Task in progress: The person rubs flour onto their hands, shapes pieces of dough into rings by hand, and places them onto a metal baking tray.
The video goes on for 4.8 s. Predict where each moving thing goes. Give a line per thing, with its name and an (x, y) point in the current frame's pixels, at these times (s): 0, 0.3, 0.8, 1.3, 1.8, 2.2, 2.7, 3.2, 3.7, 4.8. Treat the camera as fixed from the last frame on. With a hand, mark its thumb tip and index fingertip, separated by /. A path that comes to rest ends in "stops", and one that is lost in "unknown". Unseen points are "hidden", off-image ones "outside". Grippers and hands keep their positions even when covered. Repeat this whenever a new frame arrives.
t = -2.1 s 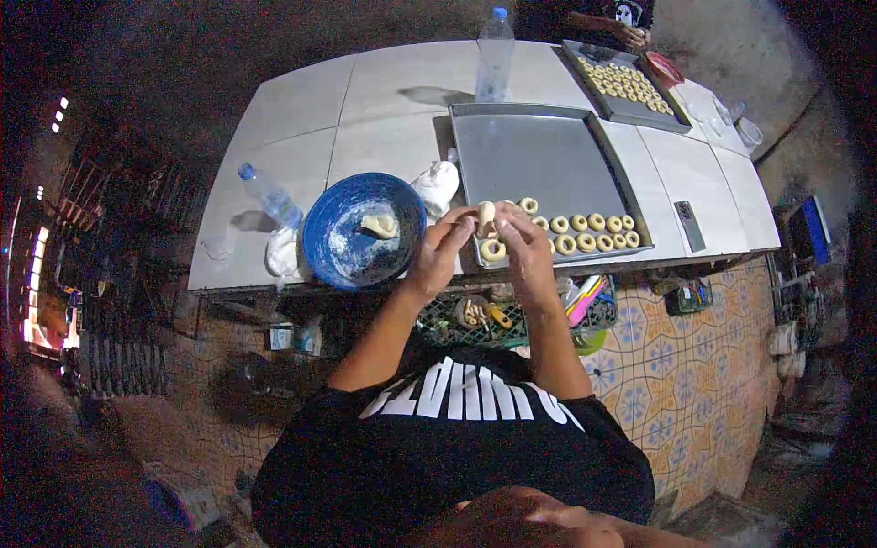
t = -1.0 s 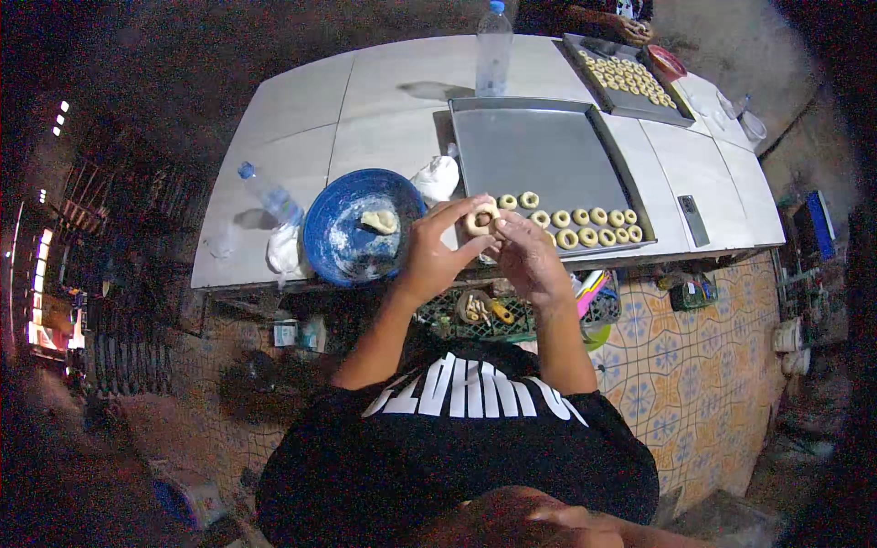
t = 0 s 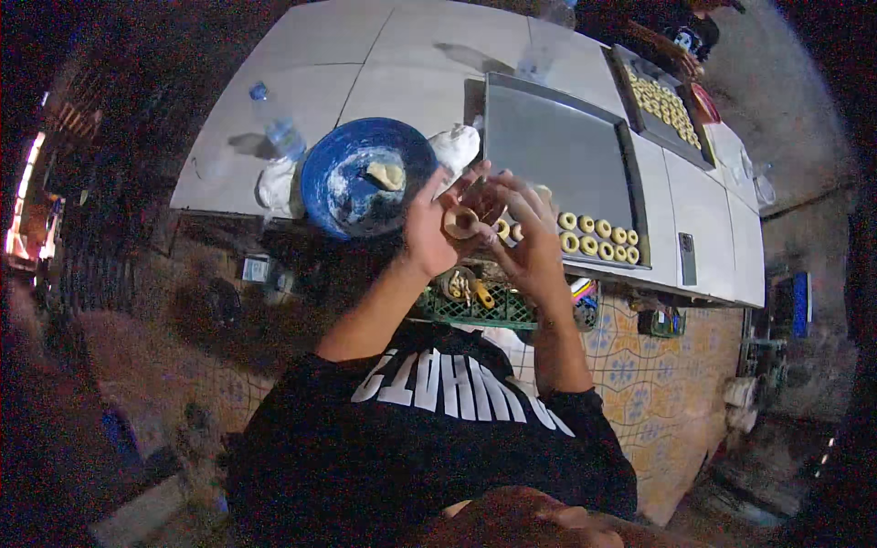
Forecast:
hand-shaped dough ring: (462, 222) (452, 212) (436, 197) (419, 192) (417, 208) (417, 214) (418, 216) (421, 206) (415, 194) (405, 191)
left hand: (439, 168)/(486, 167) (424, 168)/(473, 157) (409, 152)/(462, 145) (403, 143)/(460, 137) (397, 154)/(454, 148) (398, 162)/(456, 157) (402, 163)/(462, 159) unknown
right hand: (471, 233)/(486, 187) (443, 242)/(445, 204) (448, 222)/(439, 186) (425, 212)/(414, 175) (418, 227)/(405, 177) (424, 237)/(410, 204) (424, 238)/(412, 212) (428, 231)/(427, 187) (421, 227)/(418, 201) (423, 220)/(413, 189)

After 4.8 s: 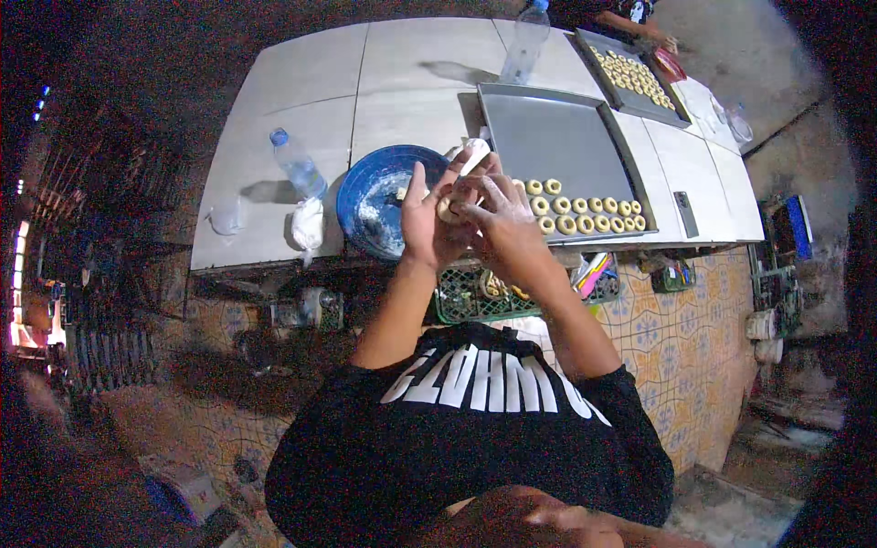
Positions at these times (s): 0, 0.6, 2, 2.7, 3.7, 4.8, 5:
hand-shaped dough ring: (449, 210) (454, 206) (440, 221) (435, 222) (415, 222) (415, 236) (407, 237)
left hand: (419, 163)/(474, 150) (422, 162)/(476, 153) (413, 181)/(460, 172) (399, 178)/(448, 170) (369, 193)/(402, 166) (367, 209)/(403, 186) (361, 209)/(397, 190)
right hand: (471, 232)/(457, 207) (470, 228)/(460, 209) (461, 241)/(443, 216) (453, 242)/(440, 220) (439, 263)/(413, 236) stops

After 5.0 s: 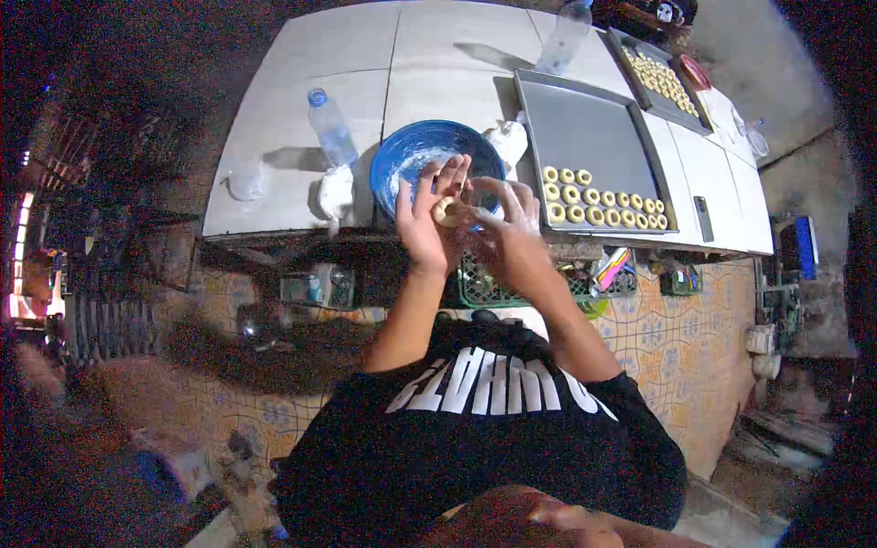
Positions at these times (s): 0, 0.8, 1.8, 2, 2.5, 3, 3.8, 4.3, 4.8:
hand-shaped dough ring: (447, 211) (502, 200) (501, 241) (515, 231) (572, 197) (592, 216) (610, 191) (588, 178) (585, 179)
left hand: (399, 179)/(439, 162) (455, 177)/(490, 157) (445, 240)/(477, 189) (458, 218)/(478, 181) (538, 165)/(563, 149) (580, 187)/(593, 191) (594, 184)/(592, 183) (570, 184)/(566, 179) (565, 188)/(562, 186)
right hand: (475, 243)/(460, 211) (523, 222)/(508, 199) (518, 266)/(500, 245) (541, 252)/(525, 229) (602, 215)/(603, 186) (594, 230)/(592, 218) (607, 203)/(606, 179) (587, 185)/(581, 166) (585, 184)/(582, 172)

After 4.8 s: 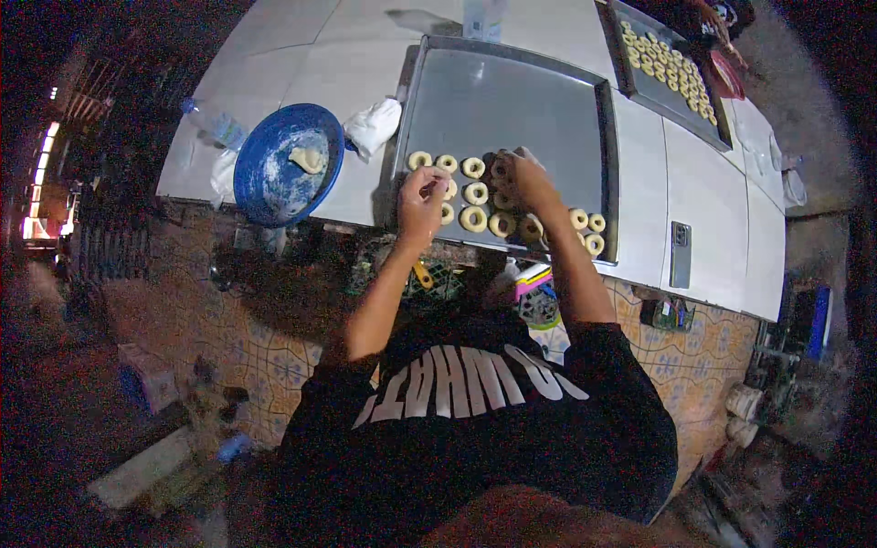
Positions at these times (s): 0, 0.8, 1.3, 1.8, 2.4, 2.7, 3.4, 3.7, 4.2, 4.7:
right hand: (500, 177)/(500, 161) (501, 181)/(497, 161) (499, 182)/(492, 165) (502, 184)/(499, 172) (497, 179)/(501, 160) (503, 187)/(510, 174) (498, 177)/(505, 164) (504, 175)/(507, 164) (486, 179)/(478, 152) (481, 185)/(459, 157)

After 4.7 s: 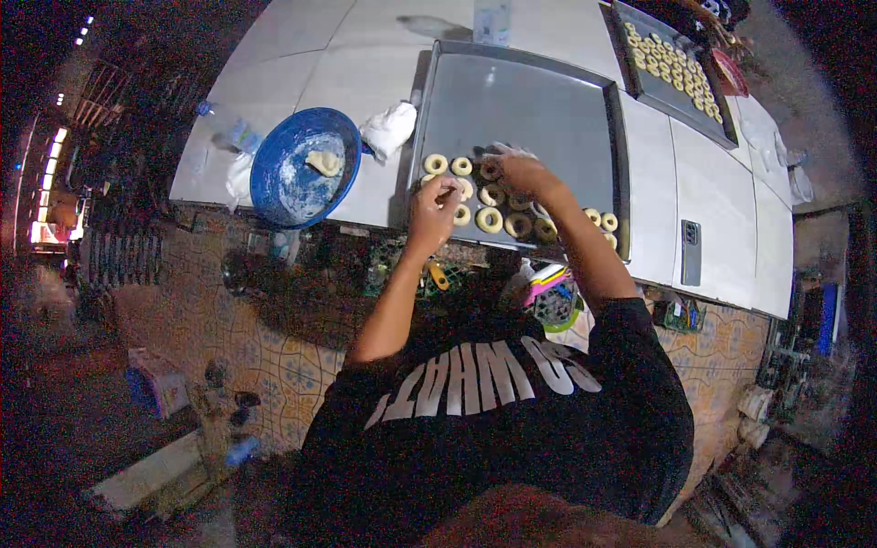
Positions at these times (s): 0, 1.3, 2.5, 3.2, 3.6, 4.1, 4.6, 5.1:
lump of dough: (325, 163) (325, 163) (325, 163) (325, 163) (325, 163) (325, 163) (340, 161) (343, 162)
left hand: (458, 192)/(456, 189) (460, 190)/(457, 189) (459, 190)/(457, 189) (446, 184)/(444, 182) (447, 179)/(444, 177) (385, 169)/(385, 164) (333, 170)/(345, 146) (332, 164)/(340, 156)
right hand: (495, 187)/(473, 160) (494, 183)/(499, 173) (494, 175)/(494, 161) (468, 171)/(461, 151) (494, 181)/(483, 161) (458, 178)/(457, 173) (354, 173)/(345, 152) (355, 173)/(359, 167)

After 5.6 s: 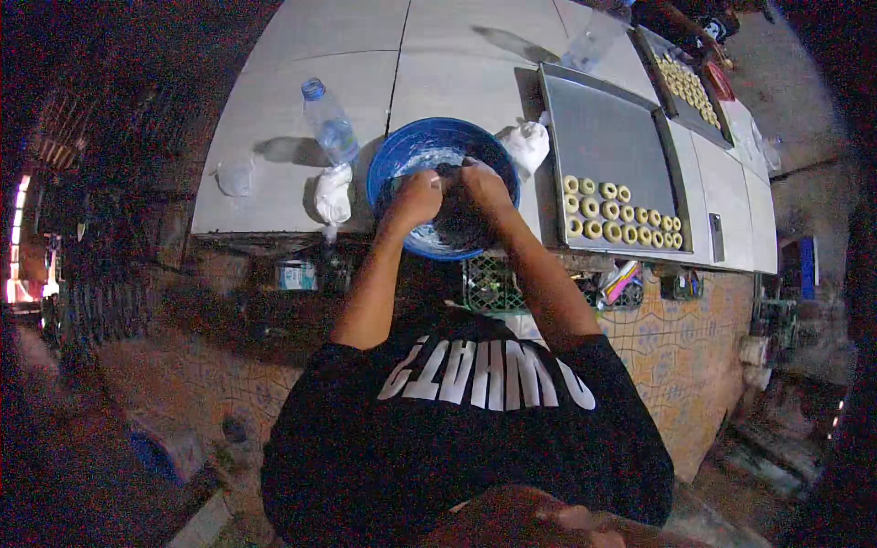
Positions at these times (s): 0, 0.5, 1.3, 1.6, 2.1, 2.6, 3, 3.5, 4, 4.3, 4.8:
lump of dough: (449, 178) (449, 183) (461, 183) (478, 168) (468, 162) (463, 174) (460, 185) (448, 179) (443, 185) (453, 187) (451, 200)
blue plastic bowl: (443, 188) (443, 188) (450, 187) (451, 184) (450, 187) (451, 188) (459, 203) (453, 182) stops
left hand: (440, 183)/(436, 180) (435, 192)/(435, 181) (406, 184)/(402, 178) (420, 193)/(414, 186) (428, 193)/(423, 182) (417, 190)/(417, 172) (427, 191)/(417, 174) (430, 190)/(423, 184) (434, 189)/(439, 173) (446, 198)/(452, 183) (439, 201)/(453, 178)
right hand: (459, 183)/(459, 177) (451, 183)/(456, 183) (461, 189)/(458, 182) (473, 163)/(479, 165) (480, 189)/(468, 170) (462, 159)/(467, 147) (458, 188)/(465, 174) (455, 196)/(456, 171) (444, 211)/(446, 170) (458, 202)/(455, 187) (458, 211)/(450, 190)

